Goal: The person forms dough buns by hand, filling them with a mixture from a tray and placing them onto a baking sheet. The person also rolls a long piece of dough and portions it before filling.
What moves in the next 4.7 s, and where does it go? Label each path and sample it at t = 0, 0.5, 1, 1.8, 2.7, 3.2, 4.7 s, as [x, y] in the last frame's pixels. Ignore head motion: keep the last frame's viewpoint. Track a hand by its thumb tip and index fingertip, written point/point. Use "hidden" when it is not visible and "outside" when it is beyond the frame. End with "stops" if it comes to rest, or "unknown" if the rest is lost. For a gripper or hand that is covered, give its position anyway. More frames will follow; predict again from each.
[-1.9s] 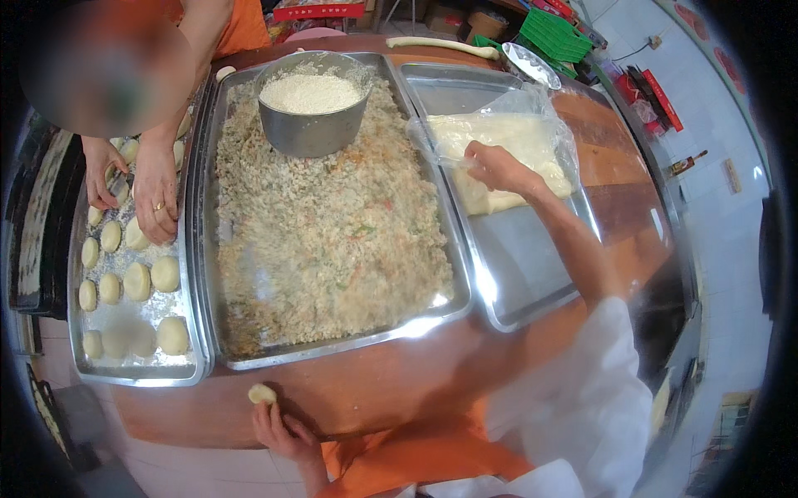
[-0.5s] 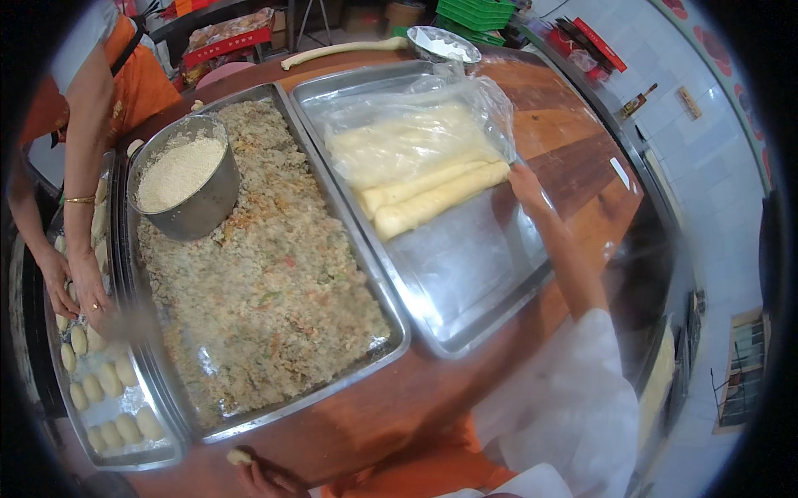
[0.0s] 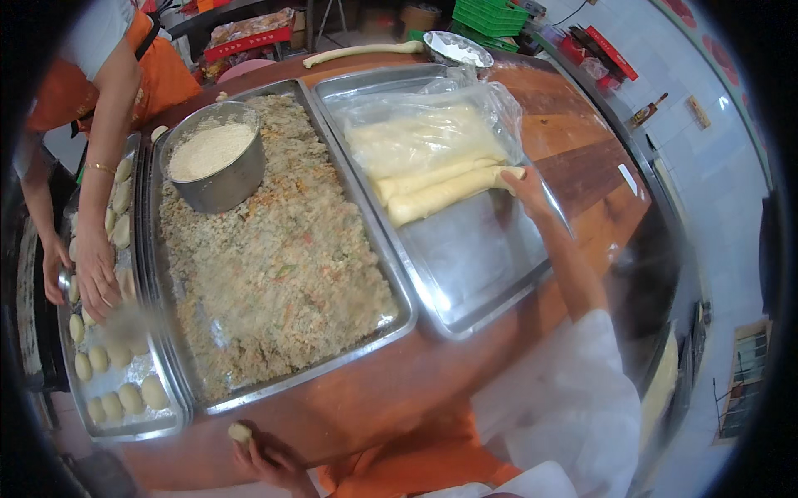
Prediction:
long dough roll: [454, 192] [401, 284] [406, 297] [413, 385] [418, 368] [408, 375] [403, 387]
small dough scrap: [239, 433] [240, 433] [240, 433] [240, 433] [240, 433] [240, 433] [276, 434]
left hand: [265, 450]/[248, 442] [362, 329]/[399, 300] [395, 362]/[401, 321] [320, 417]/[312, 402] [368, 409]/[359, 386] [448, 372]/[443, 349] [278, 427]/[267, 415]
right hand: [502, 174]/[507, 173] [498, 280]/[488, 231] [398, 221]/[401, 218] [499, 332]/[497, 308] [485, 356]/[481, 332] [496, 337]/[493, 317] [331, 413]/[309, 390]

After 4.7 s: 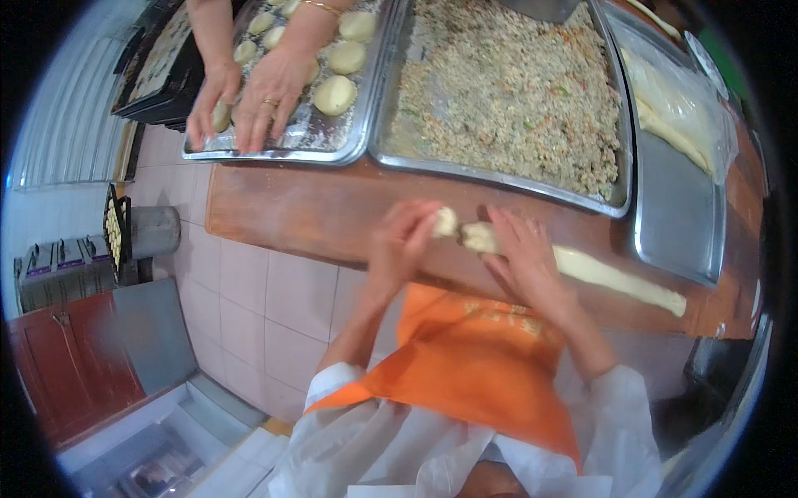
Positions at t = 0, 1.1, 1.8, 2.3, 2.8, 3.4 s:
long dough roll: [576, 264] [590, 269] [598, 272] [591, 275] stops
round dough bun: hidden [506, 247] hidden hidden [409, 214] [410, 215]
left hand: [437, 224]/[438, 204] [499, 239]/[502, 217] [447, 226]/[457, 197] [475, 253]/[478, 205] stops
right hand: [489, 247]/[493, 210] [506, 264]/[497, 244] [536, 263]/[533, 209] [535, 171]/[466, 121] [483, 111]/[438, 93] [423, 113]/[418, 99]

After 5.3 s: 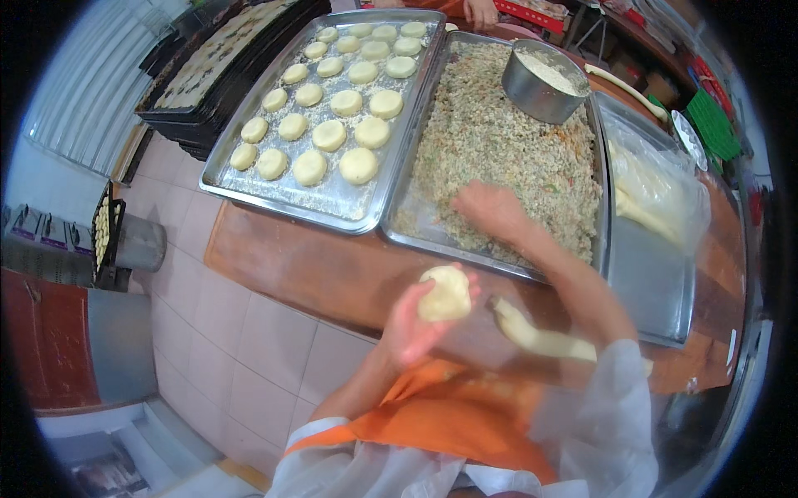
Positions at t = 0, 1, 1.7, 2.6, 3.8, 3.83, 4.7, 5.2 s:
round dough bun: [444, 294] [452, 207] [498, 201] [511, 215] [519, 226] [519, 228] [534, 282] [526, 284]
handful of filling: [463, 207] [510, 190] [519, 208] [526, 220] [519, 224] [520, 226] hidden hidden
left hand: [430, 282]/[458, 268] [439, 186]/[456, 175] [481, 172]/[485, 153] [515, 197]/[508, 182] [496, 200]/[516, 198] [497, 201]/[517, 198] [515, 263]/[537, 249] [500, 288]/[508, 265]
right hand: [461, 204]/[471, 202] [513, 199]/[511, 167] [522, 214]/[518, 182] [521, 226]/[520, 204] [508, 233]/[515, 190] [507, 235]/[515, 189] [505, 301]/[505, 244] [496, 294]/[502, 266]

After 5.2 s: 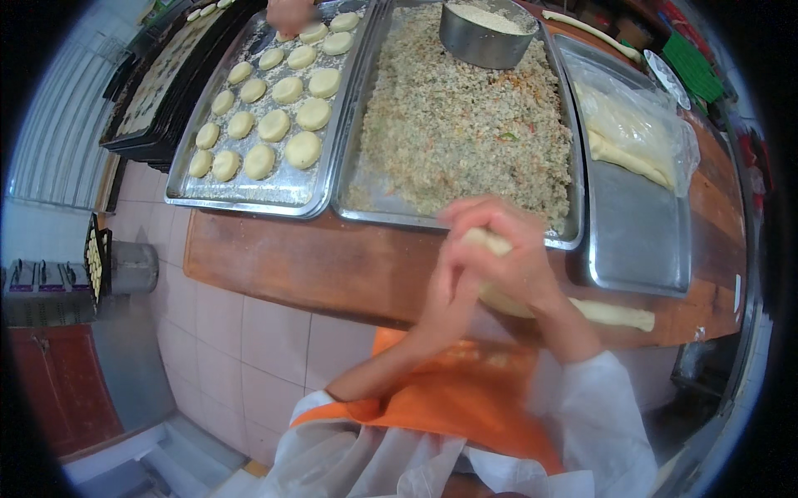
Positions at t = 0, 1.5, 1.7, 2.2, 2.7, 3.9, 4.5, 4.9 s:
round dough bun: [486, 244] [480, 278] [476, 275] [474, 279] [473, 287] [464, 288] [440, 289] [427, 274]
small twisted dough scrap: hidden hidden hidden hidden [529, 263] [511, 245] [474, 245] [469, 238]
left hand: [458, 252]/[469, 225] [476, 277]/[472, 241] [493, 303]/[486, 253] [487, 308]/[475, 252] [494, 308]/[473, 251] [475, 293]/[460, 251] [439, 293]/[454, 266] [427, 269]/[430, 231]
right hand: [449, 260]/[452, 227] [486, 264]/[485, 241] [468, 277]/[475, 246] [473, 283]/[460, 216] [499, 270]/[436, 237] [492, 242]/[435, 252] [460, 256]/[427, 254] [457, 257]/[450, 223]

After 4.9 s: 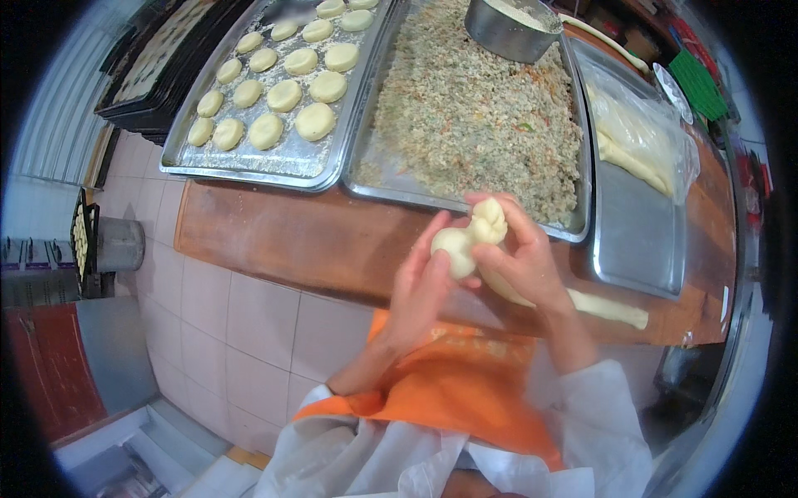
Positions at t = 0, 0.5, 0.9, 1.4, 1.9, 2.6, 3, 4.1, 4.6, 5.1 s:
round dough bun: [454, 251] [451, 254] [445, 262] [449, 249] [250, 216] [221, 205] [214, 208] stops
small twisted dough scrap: [489, 220] [491, 236] [490, 247] [492, 264] [536, 217] [503, 215] [470, 261] [456, 271] hidden hidden
left hand: [443, 249]/[444, 213] [429, 244]/[438, 229] [424, 248]/[429, 233] [462, 260]/[447, 222] [263, 227]/[236, 205] [240, 217]/[216, 198] [361, 254]/[342, 225] [466, 278]/[463, 264] [501, 279]/[509, 264] [436, 260]/[446, 237]
right hand: [476, 238]/[470, 204] [483, 261]/[469, 232] [484, 262]/[473, 238] [485, 273]/[483, 251] [522, 223]/[533, 205] [492, 222]/[497, 205] [465, 269]/[473, 247] [477, 300]/[485, 265] [487, 300]/[487, 287] [514, 293]/[516, 256]

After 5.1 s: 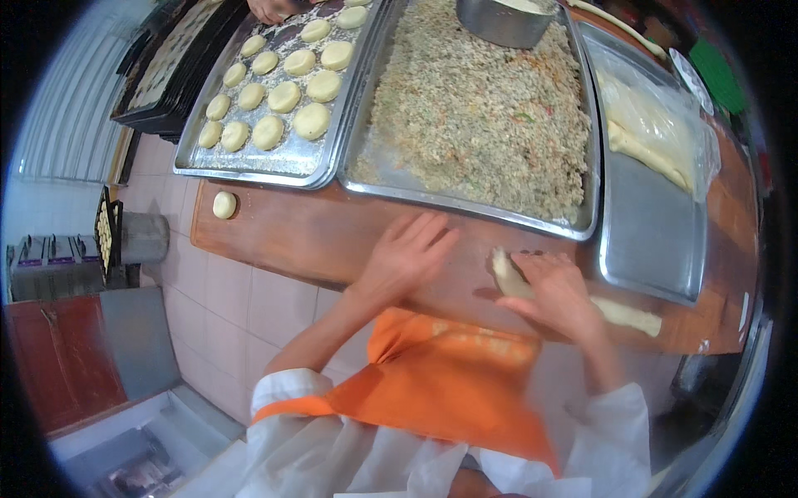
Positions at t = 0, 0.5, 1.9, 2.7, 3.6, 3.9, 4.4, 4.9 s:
flat dough round: hidden hidden hidden [412, 233] [408, 168] [441, 151] [475, 146] [454, 145]
handful of filling: hidden hidden [427, 137] [429, 149] [468, 122] [467, 127] [466, 137] [464, 149]
left hand: [437, 255]/[446, 232] [452, 276]/[453, 225] [452, 263]/[449, 221] [400, 229]/[428, 210] [380, 138]/[403, 117] [419, 126]/[442, 112] [461, 113]/[459, 92] [422, 116]/[458, 109]
right hand: [514, 294]/[518, 255] [401, 148]/[386, 117] [411, 138]/[419, 138] [429, 151]/[440, 145] [478, 105]/[467, 95] [469, 170]/[461, 129] [489, 164]/[480, 133] [477, 171]/[477, 140]

